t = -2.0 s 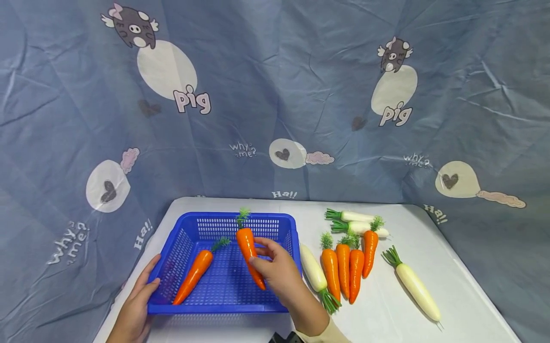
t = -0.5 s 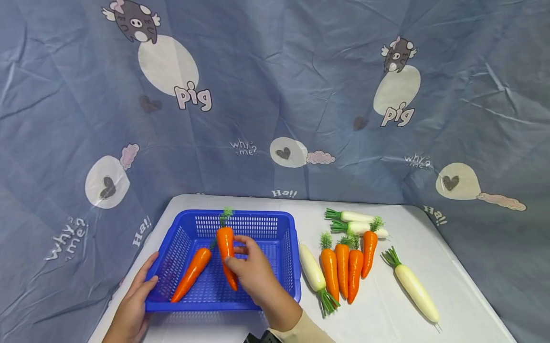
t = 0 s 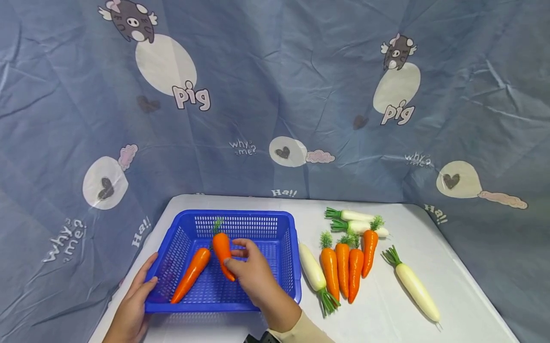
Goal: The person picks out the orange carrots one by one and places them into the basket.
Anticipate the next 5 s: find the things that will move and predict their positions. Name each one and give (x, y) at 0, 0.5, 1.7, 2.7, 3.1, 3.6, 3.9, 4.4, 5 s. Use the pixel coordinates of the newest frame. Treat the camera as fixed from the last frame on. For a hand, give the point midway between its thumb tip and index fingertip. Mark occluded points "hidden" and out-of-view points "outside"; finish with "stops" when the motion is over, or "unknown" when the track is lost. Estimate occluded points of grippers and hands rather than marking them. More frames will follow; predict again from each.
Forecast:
orange carrot with green top: (224, 254) (235, 259) (241, 266) stops
right hand: (222, 251) (221, 258) (240, 256) (278, 244) (300, 242) (318, 240) (329, 243) (342, 245) (359, 249)

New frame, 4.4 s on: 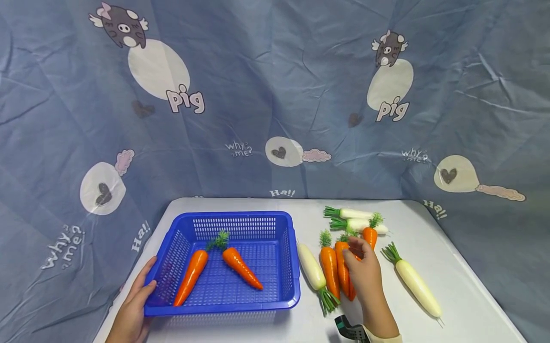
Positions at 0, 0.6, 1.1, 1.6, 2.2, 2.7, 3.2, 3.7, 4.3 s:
right hand: (341, 243) (358, 246) (361, 249) (361, 250) (359, 253) (362, 255) (368, 255) (370, 254) (370, 251)

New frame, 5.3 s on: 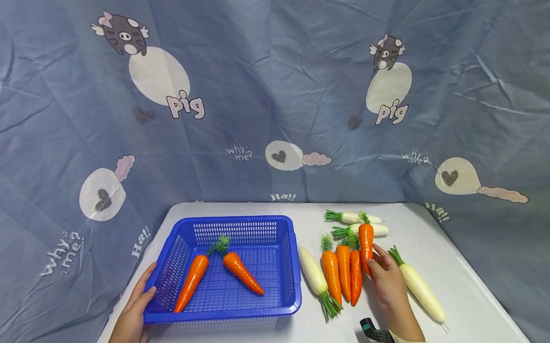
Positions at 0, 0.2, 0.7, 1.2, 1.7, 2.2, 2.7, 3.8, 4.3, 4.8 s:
slender orange carrot: (366, 248) (365, 247) (357, 245) (346, 247) (335, 250) (328, 248) (319, 246) (294, 247) (281, 250) (275, 249)
right hand: (364, 250) (363, 250) (355, 250) (345, 252) (333, 254) (327, 254) (317, 252) (294, 254) (283, 258) (277, 257)

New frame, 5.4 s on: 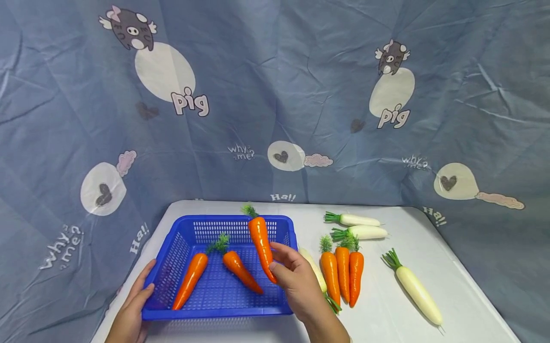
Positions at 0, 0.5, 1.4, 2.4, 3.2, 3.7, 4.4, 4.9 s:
slender orange carrot: (262, 246) (249, 248) (224, 254) (217, 252) (216, 277) stops
right hand: (263, 255) (250, 255) (224, 260) (215, 259) (215, 265) (214, 265) (222, 260) (230, 261)

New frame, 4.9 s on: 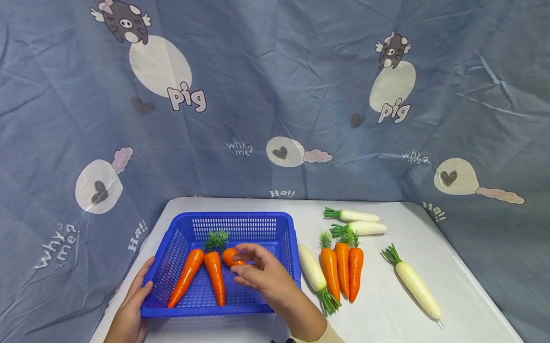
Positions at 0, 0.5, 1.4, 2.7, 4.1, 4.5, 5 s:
right hand: (229, 259) (249, 251) (278, 248) (307, 247) (340, 252) (345, 256) (345, 258)

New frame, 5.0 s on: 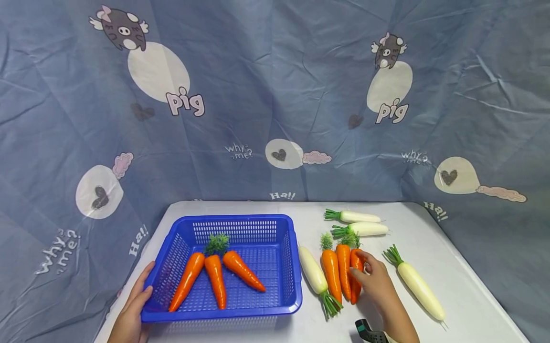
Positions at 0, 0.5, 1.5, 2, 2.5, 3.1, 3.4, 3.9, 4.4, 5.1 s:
plump orange carrot: (357, 272) (358, 271) (362, 269) (363, 266) (362, 267) (360, 262) (358, 261) (354, 260) (347, 259) (335, 259)
right hand: (346, 259) (348, 259) (357, 259) (359, 259) (358, 259) (357, 254) (355, 253) (351, 250) (344, 250) (333, 249)

